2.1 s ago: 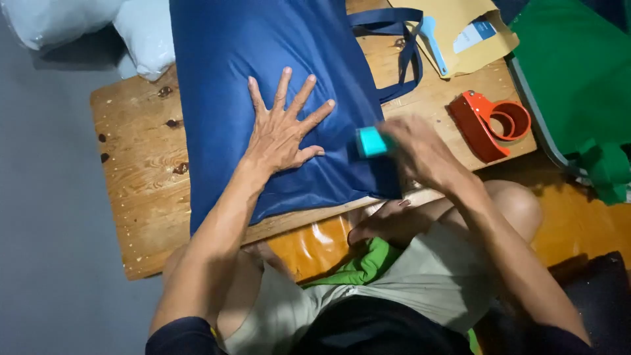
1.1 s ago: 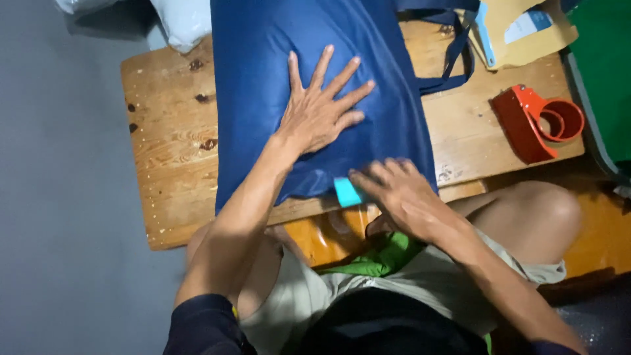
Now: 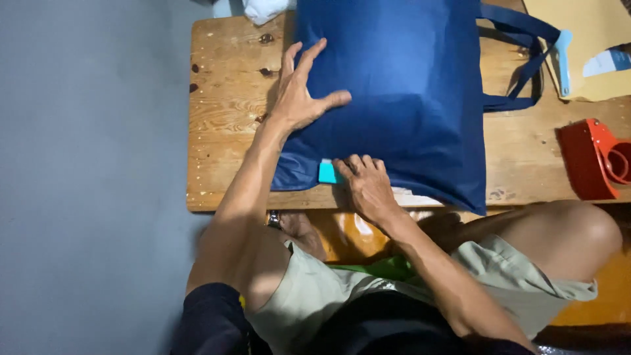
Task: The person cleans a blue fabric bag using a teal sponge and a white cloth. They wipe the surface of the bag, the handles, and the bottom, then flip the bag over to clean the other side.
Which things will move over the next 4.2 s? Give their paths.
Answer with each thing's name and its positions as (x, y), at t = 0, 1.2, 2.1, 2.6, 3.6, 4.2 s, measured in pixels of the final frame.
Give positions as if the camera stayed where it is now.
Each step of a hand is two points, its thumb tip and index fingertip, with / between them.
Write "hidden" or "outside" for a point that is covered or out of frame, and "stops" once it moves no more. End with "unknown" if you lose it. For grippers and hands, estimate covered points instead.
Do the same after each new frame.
teal sponge brush: (334, 173) (280, 136) (300, 175) (368, 133) (430, 220) (455, 231)
left hand: (348, 96)/(325, 43) (335, 99)/(308, 70) (334, 101)/(309, 71) (339, 92)/(312, 65) (339, 89)/(314, 60) (339, 85)/(316, 61)
right hand: (349, 177)/(335, 160) (288, 148)/(284, 148) (308, 188)/(304, 164) (379, 139)/(369, 122) (444, 211)/(429, 221) (492, 249)/(454, 218)

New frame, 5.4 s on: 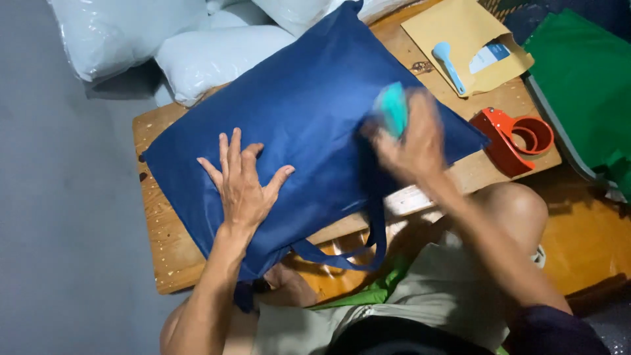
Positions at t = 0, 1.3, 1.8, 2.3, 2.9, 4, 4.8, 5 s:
navy blue fabric tote bag: (301, 138) (274, 132) (275, 135) (272, 134) (271, 101) (298, 93) (293, 105) (298, 112)
teal sponge brush: (392, 109) (354, 196) (407, 131) (429, 121) (411, 74) (450, 129) (461, 141) (459, 141)
left hand: (291, 169)/(262, 149) (305, 156)/(280, 112) (317, 157)/(290, 110) (319, 148)/(274, 101) (318, 102)/(276, 51) (254, 170)/(207, 171) (248, 217)/(239, 218) (251, 220)/(243, 221)
right hand: (372, 131)/(398, 109) (328, 210)/(349, 192) (371, 141)/(408, 119) (398, 127)/(415, 120) (386, 81)/(413, 61) (421, 125)/(448, 119) (428, 145)/(446, 143) (437, 148)/(463, 137)

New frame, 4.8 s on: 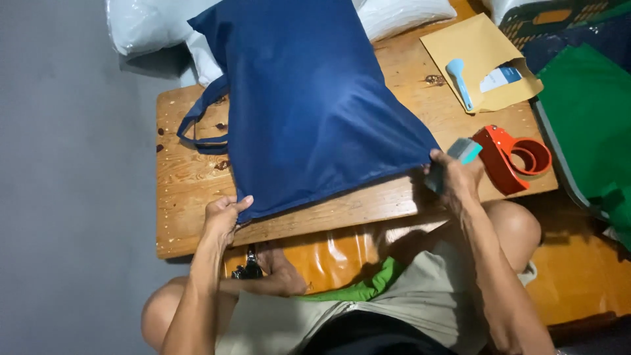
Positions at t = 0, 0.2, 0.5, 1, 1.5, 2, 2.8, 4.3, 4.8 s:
navy blue fabric tote bag: (308, 99) (311, 105) (313, 105) (304, 100) (311, 102) (318, 107) (314, 100) (312, 92) (312, 98)
teal sponge brush: (461, 154) (459, 153) (315, 126) (297, 187) (324, 144) (342, 184) (386, 188) (433, 151) (390, 166)
left hand: (250, 198)/(243, 198) (253, 201)/(246, 202) (254, 201)/(250, 204) (304, 129)/(280, 88) (337, 113)/(335, 81) (339, 120)/(342, 91) (352, 134)/(343, 88) stops
right hand: (429, 153)/(447, 154) (437, 157)/(463, 149) (317, 141)/(314, 117) (305, 197)/(288, 178) (332, 142)/(323, 137) (352, 188)/(337, 173) (404, 180)/(389, 176) (412, 160)/(429, 138) (395, 179)/(392, 160)

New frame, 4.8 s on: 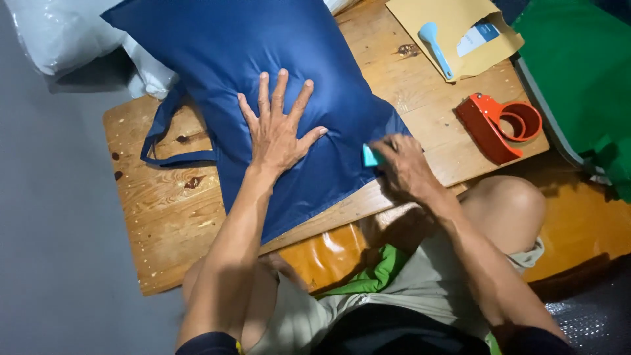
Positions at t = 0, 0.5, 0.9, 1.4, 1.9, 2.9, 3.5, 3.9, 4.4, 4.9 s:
navy blue fabric tote bag: (274, 99) (274, 95) (272, 91) (275, 108) (273, 103) (268, 103) (266, 101) (267, 99) (276, 113) (282, 97)
teal sponge brush: (373, 155) (392, 154) (306, 161) (264, 193) (251, 259) hidden (257, 198) (252, 231) (328, 200) (236, 237)
left hand: (325, 128)/(312, 83) (325, 131)/(309, 83) (310, 113)/(307, 83) (298, 124)/(290, 84) (297, 126)/(289, 89) (283, 98)/(291, 88) (300, 136)/(288, 87) (299, 133)/(288, 89) (250, 156)/(240, 138) (239, 235)/(242, 224)
right hand: (381, 167)/(374, 148) (391, 171)/(401, 155) (315, 171)/(307, 153) (279, 196)/(259, 181) (258, 267)/(247, 251) (228, 185)/(230, 183) (265, 210)/(256, 191) (250, 247)/(250, 241) (331, 195)/(330, 180) (234, 256)/(217, 239)

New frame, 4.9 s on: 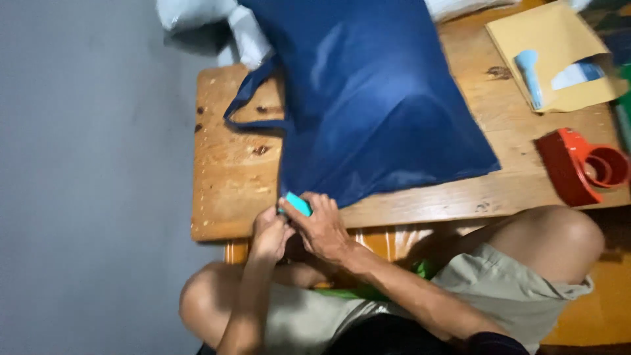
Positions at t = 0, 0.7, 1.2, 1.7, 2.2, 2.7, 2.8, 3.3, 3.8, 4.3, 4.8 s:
navy blue fabric tote bag: (367, 91) (355, 88) (362, 92) (355, 92) (359, 87) (360, 83) (359, 85) (360, 85) (360, 90) (366, 87) (342, 86)
teal sponge brush: (298, 205) (458, 163) (392, 178) (419, 169) (520, 154) (494, 142) (507, 145) (491, 142) (497, 85) (489, 88) (406, 147)
left hand: (292, 208)/(296, 199) (290, 204)/(287, 211) (351, 187)/(348, 190) (370, 197)/(364, 203) (363, 197)/(360, 203) (366, 197)/(363, 202) (366, 197)/(365, 202) (361, 199)/(359, 204) (340, 201)/(330, 206) (343, 192)/(338, 200) (377, 177)/(376, 176)
right hand: (291, 222)/(282, 202) (443, 189)/(459, 148) (382, 187)/(396, 156) (401, 177)/(430, 146) (505, 161)/(526, 139) (477, 161)/(488, 133) (500, 162)/(503, 139) (475, 164)/(483, 127) (488, 98)/(505, 78) (488, 82)/(491, 84) (396, 150)/(411, 131)

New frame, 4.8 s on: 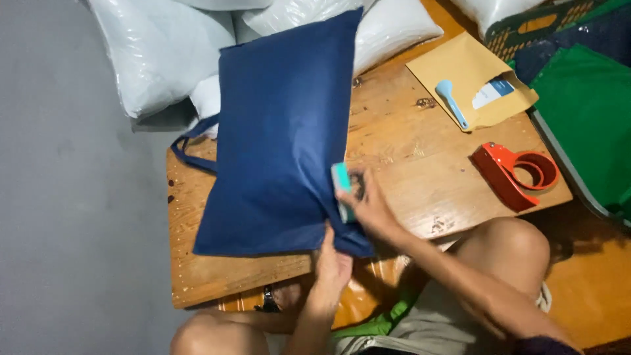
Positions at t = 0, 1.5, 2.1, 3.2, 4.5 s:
navy blue fabric tote bag: (284, 143) (286, 149) (316, 152) (316, 154) (324, 159)
teal sponge brush: (343, 188) (398, 41) (408, 110) (413, 124) (413, 124)
small light blue handled brush: (452, 102) (452, 102) (452, 102) (409, 167) (292, 287)
left hand: (332, 217)/(334, 215) (294, 255)/(304, 293) (394, 214)/(390, 231) (277, 271)/(297, 271) (276, 281)/(281, 279)
right hand: (337, 192)/(349, 172) (391, 46)/(408, 28) (405, 109)/(415, 112) (411, 175)/(416, 156) (304, 300)/(291, 289)

